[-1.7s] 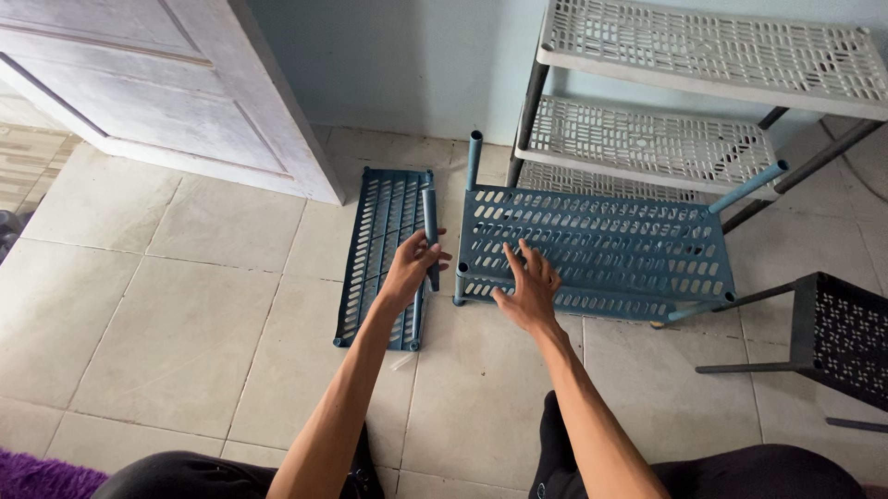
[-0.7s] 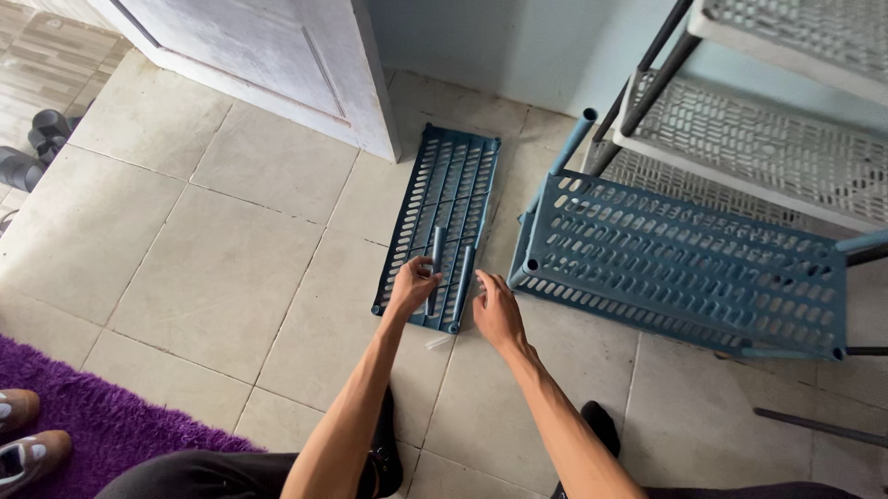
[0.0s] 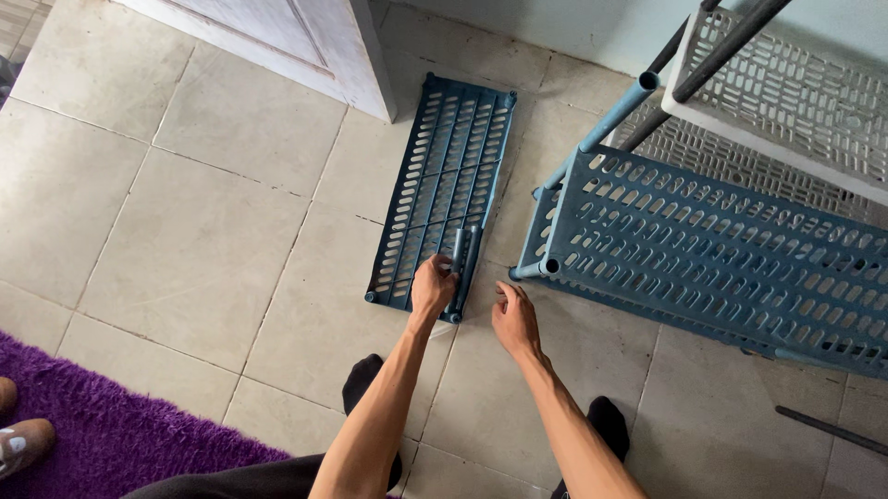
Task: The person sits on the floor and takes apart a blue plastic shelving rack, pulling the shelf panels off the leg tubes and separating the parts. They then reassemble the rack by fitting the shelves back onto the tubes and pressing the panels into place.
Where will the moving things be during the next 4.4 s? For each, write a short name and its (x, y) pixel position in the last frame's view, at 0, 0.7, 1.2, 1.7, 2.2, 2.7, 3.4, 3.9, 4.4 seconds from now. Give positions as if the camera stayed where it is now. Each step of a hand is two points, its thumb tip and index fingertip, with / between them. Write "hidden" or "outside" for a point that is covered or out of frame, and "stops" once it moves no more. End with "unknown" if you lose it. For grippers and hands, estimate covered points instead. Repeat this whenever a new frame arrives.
blue plastic shelving rack: (735, 261) (735, 261) (735, 261) (736, 256) (723, 248) (733, 282) (742, 290) stops
blue leg tube: (616, 114) (616, 114) (616, 114) (616, 114) (634, 99) (615, 171) (625, 197) (631, 188) (635, 188)
left hand: (455, 275)/(448, 263) (487, 258)/(489, 240) (582, 250)/(595, 234) (627, 262)/(629, 214) (594, 258)/(573, 205) (592, 322)/(567, 255) (603, 239)/(593, 190) (638, 206)/(645, 183) (646, 203)/(649, 180)
right hand: (500, 303)/(500, 282) (523, 306)/(517, 281) (653, 347)/(643, 324) (773, 400)/(803, 348) (732, 375)/(759, 324) (680, 347)/(696, 297) (636, 315)/(668, 267) (630, 287)/(667, 245) (634, 285)/(667, 241)

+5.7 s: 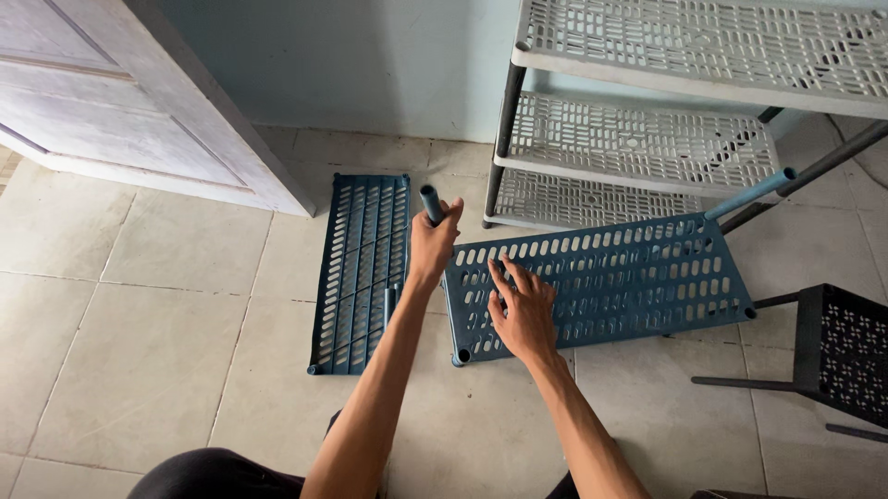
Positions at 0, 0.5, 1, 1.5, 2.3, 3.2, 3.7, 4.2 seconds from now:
blue leg tube: (436, 212) (416, 256) (390, 277) (350, 309) (376, 330) (382, 327) stops
left hand: (457, 202)/(448, 230) (421, 259)/(424, 235) (392, 283)/(397, 259) (347, 317)/(343, 297) (372, 328)/(364, 320) (356, 302)/(358, 309) (402, 301)/(402, 308) (524, 337)/(527, 309)
right hand: (493, 296)/(492, 262) (492, 300)/(492, 265) (464, 320)/(462, 287) (395, 337)/(386, 305) (412, 347)/(415, 325) (386, 346)/(387, 307) (440, 334)/(434, 296) (567, 338)/(577, 302)

